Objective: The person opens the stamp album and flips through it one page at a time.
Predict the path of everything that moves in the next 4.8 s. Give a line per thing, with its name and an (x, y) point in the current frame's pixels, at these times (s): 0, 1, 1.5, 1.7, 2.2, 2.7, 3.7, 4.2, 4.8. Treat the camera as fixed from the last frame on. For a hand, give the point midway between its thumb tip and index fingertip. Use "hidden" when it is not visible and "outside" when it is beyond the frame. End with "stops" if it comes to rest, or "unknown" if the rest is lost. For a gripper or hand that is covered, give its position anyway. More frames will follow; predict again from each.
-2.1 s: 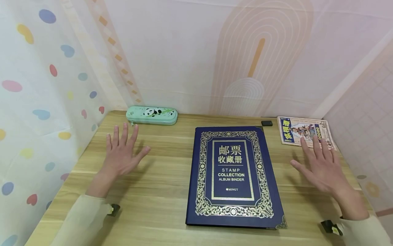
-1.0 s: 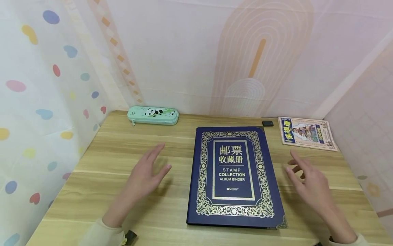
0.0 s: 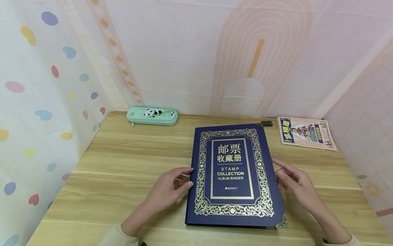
navy blue stamp album binder: (232, 172) (225, 164) (215, 158) (214, 158) (207, 161) (185, 171) (189, 174) (194, 176) (195, 178)
left hand: (184, 176) (218, 178) (234, 173) (232, 173) (217, 168) (168, 142) (110, 136) (109, 153) (119, 165)
right hand: (264, 165) (259, 143) (252, 142) (250, 145) (235, 155) (236, 173) (245, 185) (251, 185) (251, 185)

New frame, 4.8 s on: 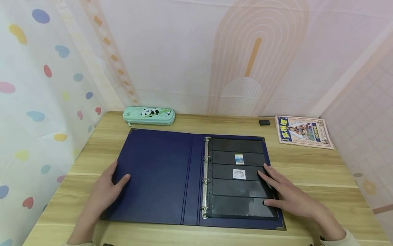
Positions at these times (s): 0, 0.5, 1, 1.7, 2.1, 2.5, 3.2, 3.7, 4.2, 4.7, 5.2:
left hand: (116, 166) (136, 170) (156, 172) (163, 174) stops
right hand: (249, 185) (249, 185) (247, 178) (251, 147) (247, 148) (247, 149) (246, 150) (252, 148) (256, 163) (261, 169) (256, 170)

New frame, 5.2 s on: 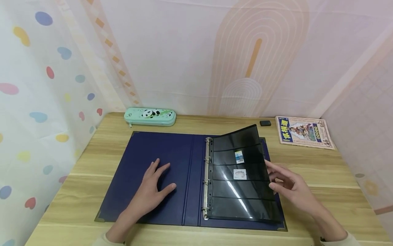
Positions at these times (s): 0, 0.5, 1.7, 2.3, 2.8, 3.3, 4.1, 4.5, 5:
black album page with blue and white stamps: (240, 174) (238, 173) (217, 171) (212, 170) (200, 168) (190, 166) (187, 165) (183, 163) (175, 167)
left hand: (165, 174) (181, 173) (204, 162) (192, 159) (177, 155) (164, 153) (159, 150) (157, 148) (143, 148)
right hand: (257, 170) (248, 170) (234, 167) (243, 163) (254, 156) (251, 160) (249, 174) stops

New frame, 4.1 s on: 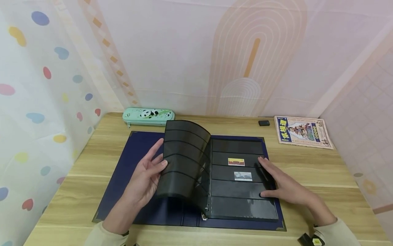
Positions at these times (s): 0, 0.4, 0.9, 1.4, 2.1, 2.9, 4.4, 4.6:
black album page with blue and white stamps: (185, 165) (182, 163) (173, 167) (170, 171) (173, 174) stops
left hand: (157, 150) (155, 148) (141, 148) (137, 153) (139, 161) (145, 169) (152, 173) (152, 174)

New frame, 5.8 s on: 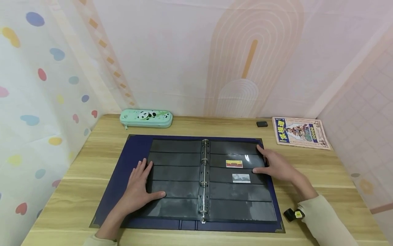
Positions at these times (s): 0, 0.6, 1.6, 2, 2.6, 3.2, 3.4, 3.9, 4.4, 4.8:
black album page with yellow-red and gray stamps: (237, 180) (237, 180) (238, 178) (237, 176) (234, 177) (218, 174) (215, 174) (212, 177) (200, 175) (191, 173)
left hand: (151, 176) (150, 176) (152, 171) (165, 170) (192, 180) (200, 166) (198, 165) (192, 164) (174, 160) (163, 158)
right hand: (245, 156) (252, 166) (258, 170) (251, 170) (239, 174) (229, 175) (226, 178) (232, 176) (245, 167) (250, 162)

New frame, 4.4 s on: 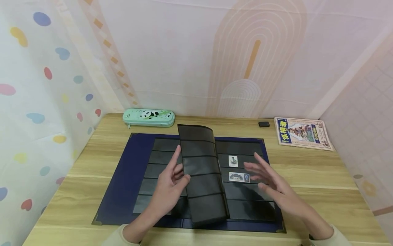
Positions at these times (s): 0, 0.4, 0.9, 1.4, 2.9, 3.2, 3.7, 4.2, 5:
black album page with yellow-red and gray stamps: (202, 174) (193, 171) (183, 169) (185, 169) (169, 171) (170, 173) (172, 176) (173, 177) (175, 178)
left hand: (176, 159) (165, 156) (154, 155) (156, 152) (134, 152) (135, 155) (136, 160) (141, 163) (146, 173)
right hand: (247, 167) (251, 162) (250, 168) (246, 178) stops

